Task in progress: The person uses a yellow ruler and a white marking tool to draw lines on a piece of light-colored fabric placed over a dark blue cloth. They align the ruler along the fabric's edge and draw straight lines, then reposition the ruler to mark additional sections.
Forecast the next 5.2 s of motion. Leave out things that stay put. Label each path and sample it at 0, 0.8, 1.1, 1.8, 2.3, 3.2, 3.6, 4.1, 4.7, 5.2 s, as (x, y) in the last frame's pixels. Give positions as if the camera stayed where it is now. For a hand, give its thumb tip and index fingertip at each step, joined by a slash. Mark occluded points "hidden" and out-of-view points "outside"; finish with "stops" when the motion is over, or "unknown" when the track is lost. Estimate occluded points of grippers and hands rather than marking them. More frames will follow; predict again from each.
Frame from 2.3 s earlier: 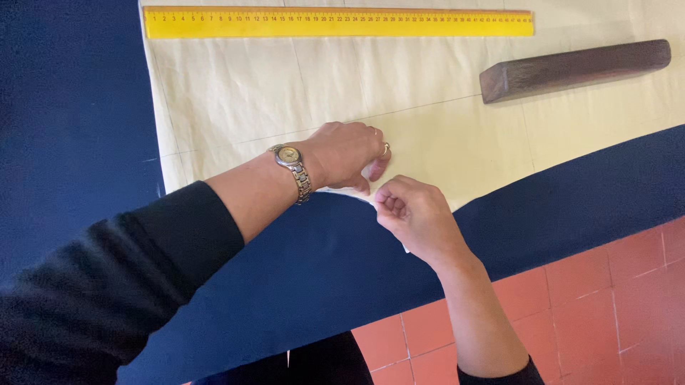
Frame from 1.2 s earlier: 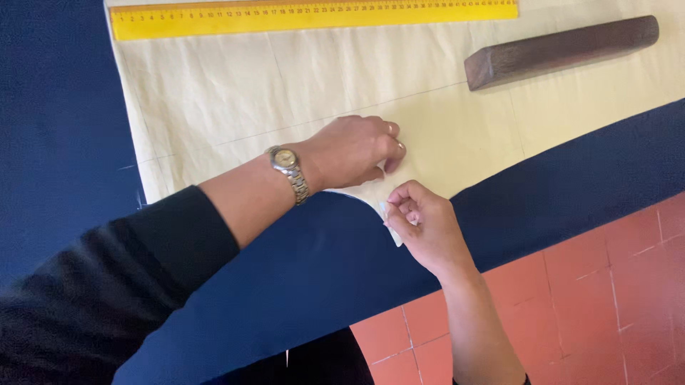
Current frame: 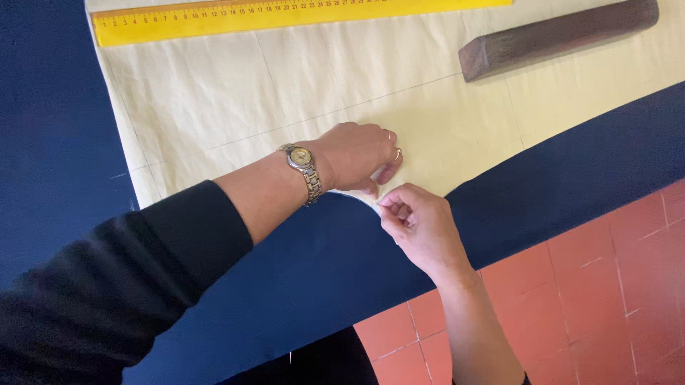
small white tailor's chalk: (380, 209) (393, 220) (389, 217) (390, 228) (389, 225) (395, 231) (395, 234) (398, 239) (403, 250) (398, 247)
left hand: (371, 193)/(376, 182) (376, 195)/(385, 184) (385, 203)/(392, 197) (386, 206)/(390, 198) (388, 214)/(387, 201) (391, 223)/(392, 193) (391, 225)/(393, 190) (395, 234)/(401, 190) stops
right hand: (381, 210)/(384, 211) (394, 220)/(397, 218) (390, 218)/(394, 216) (393, 230)/(397, 229) (389, 227)/(394, 224) (396, 233)/(399, 231) (395, 236)/(400, 236) (400, 239)/(403, 239) (405, 250)/(410, 250) (398, 249)/(405, 250)

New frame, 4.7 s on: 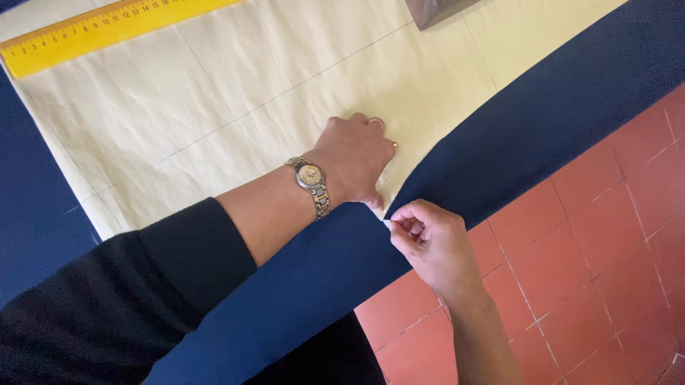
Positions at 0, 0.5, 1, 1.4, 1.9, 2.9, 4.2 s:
small white tailor's chalk: (389, 224) (384, 222) (471, 194) (513, 152) (538, 92) (522, 66) (523, 77)
left hand: (378, 209)/(375, 162) (380, 212)/(376, 161) (386, 197)/(382, 158) (384, 176)/(374, 168) (483, 91)/(490, 80) (503, 69)/(498, 71) (493, 92)/(506, 72)
right hand: (390, 224)/(395, 222) (384, 224)/(390, 224) (474, 197)/(477, 182) (519, 153)/(515, 138) (545, 90)/(543, 90) (527, 63)/(521, 72) (526, 77)/(528, 84)

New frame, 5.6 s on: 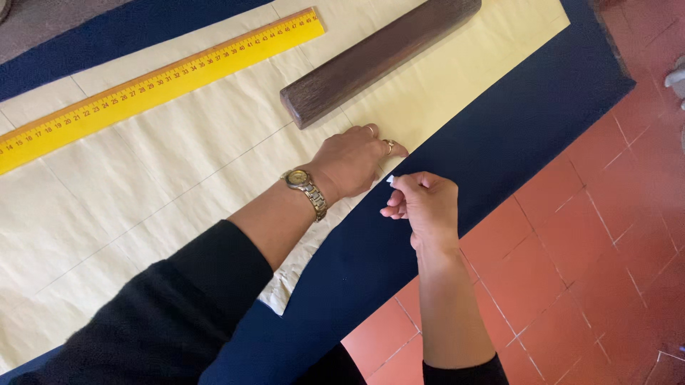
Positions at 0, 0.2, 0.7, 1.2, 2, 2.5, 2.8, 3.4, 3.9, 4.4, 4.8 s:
small white tailor's chalk: (391, 180) (391, 178) (382, 183) (363, 205) (373, 196) (371, 196) (364, 203) (352, 223) (354, 217) stops
left hand: (376, 178)/(391, 159) (369, 184)/(388, 162) (357, 198)/(375, 168) (357, 197)/(377, 169) (344, 213)/(359, 194) (343, 218)/(361, 195) (343, 219)/(361, 194) (343, 222)/(352, 200) (337, 223)/(342, 213) (315, 226)/(339, 209) (311, 241)/(340, 216)
right hand: (394, 180)/(397, 186) (393, 178)/(397, 186) (386, 184)/(389, 188) (367, 205)/(366, 209) (375, 198)/(379, 202) (373, 197)/(376, 202) (368, 203)/(370, 208) (353, 223)/(356, 227) (358, 218)/(359, 222) stops

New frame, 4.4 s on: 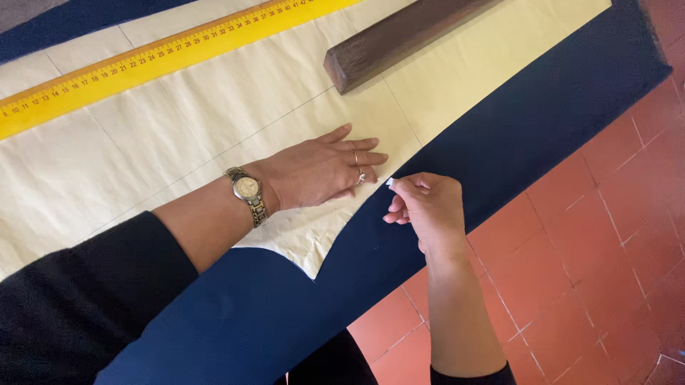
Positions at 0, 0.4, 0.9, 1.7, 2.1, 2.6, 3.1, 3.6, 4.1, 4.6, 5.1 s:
small white tailor's chalk: (390, 182) (389, 182) (384, 185) (377, 203) (373, 201) (370, 199) (374, 198) (364, 206) (351, 228) (357, 218) (352, 221)
left hand: (349, 193)/(373, 177) (344, 208)/(373, 184) (341, 211)/(371, 193) (343, 208)/(365, 178) (339, 212)/(355, 197) (346, 219)/(356, 203) (345, 221)/(357, 204) (343, 222)/(355, 205) (342, 224)/(355, 205) (331, 228)/(357, 203) (331, 247)/(360, 205)
right hand: (394, 184)/(394, 188) (390, 184)/(392, 188) (388, 188)/(387, 191) (379, 204)/(379, 210) (374, 203)/(373, 206) (371, 200)/(374, 204) (376, 198)/(378, 205) (364, 206)/(368, 216) (352, 231)/(355, 237) (355, 218)/(361, 227) (354, 221)/(357, 227)

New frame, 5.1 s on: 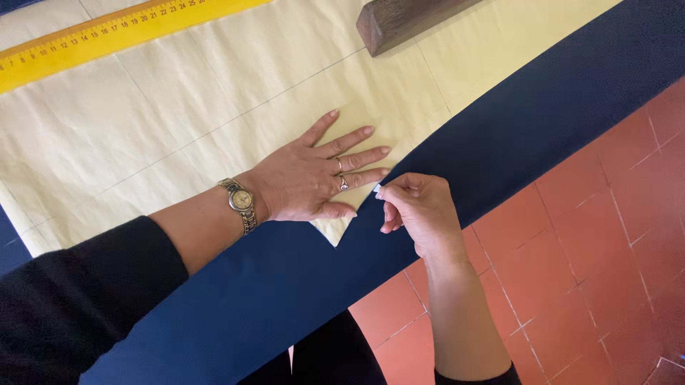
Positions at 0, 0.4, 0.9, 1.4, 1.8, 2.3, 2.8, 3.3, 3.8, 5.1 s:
small white tailor's chalk: (377, 189) (372, 196) (371, 211) (366, 208) (365, 204) (358, 214) (358, 220) (356, 218) (346, 234) (336, 249)
left hand: (355, 214)/(386, 172) (354, 218)/(386, 172) (350, 231)/(366, 169) (340, 224)/(338, 196) (335, 231)/(341, 200) (336, 233)/(348, 197) (334, 234)/(343, 200) (333, 234)/(344, 207) (331, 239)/(341, 204) (329, 243)/(343, 204)
right hand: (379, 189)/(381, 196) (374, 197)/(374, 201) (373, 212)/(372, 216) (368, 210)/(367, 213) (366, 208)/(366, 214) (360, 218)/(359, 221) (360, 225)/(359, 230) (358, 220)/(357, 223) (348, 240)/(345, 242) (339, 255)/(336, 256)

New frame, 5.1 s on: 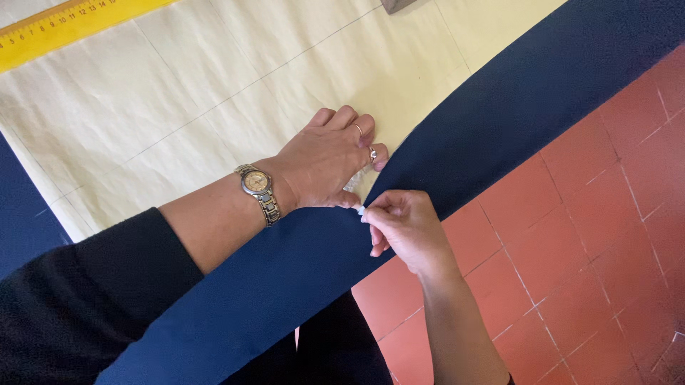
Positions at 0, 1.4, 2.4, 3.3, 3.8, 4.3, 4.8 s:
small white tailor's chalk: (362, 212) (255, 186) (266, 209) (268, 208) (278, 212) (332, 177) (530, 78)
left hand: (355, 207)/(366, 167) (226, 168)/(226, 164) (247, 175)/(238, 160) (148, 300)/(157, 287) (112, 282)/(124, 268) (166, 284)/(173, 272) (363, 182)/(364, 175)
right hand: (365, 217)/(362, 220) (262, 188)/(263, 189) (272, 213)/(274, 215) (273, 204)/(279, 210) (283, 210)/(289, 207) (337, 181)/(330, 167) (535, 86)/(528, 72)

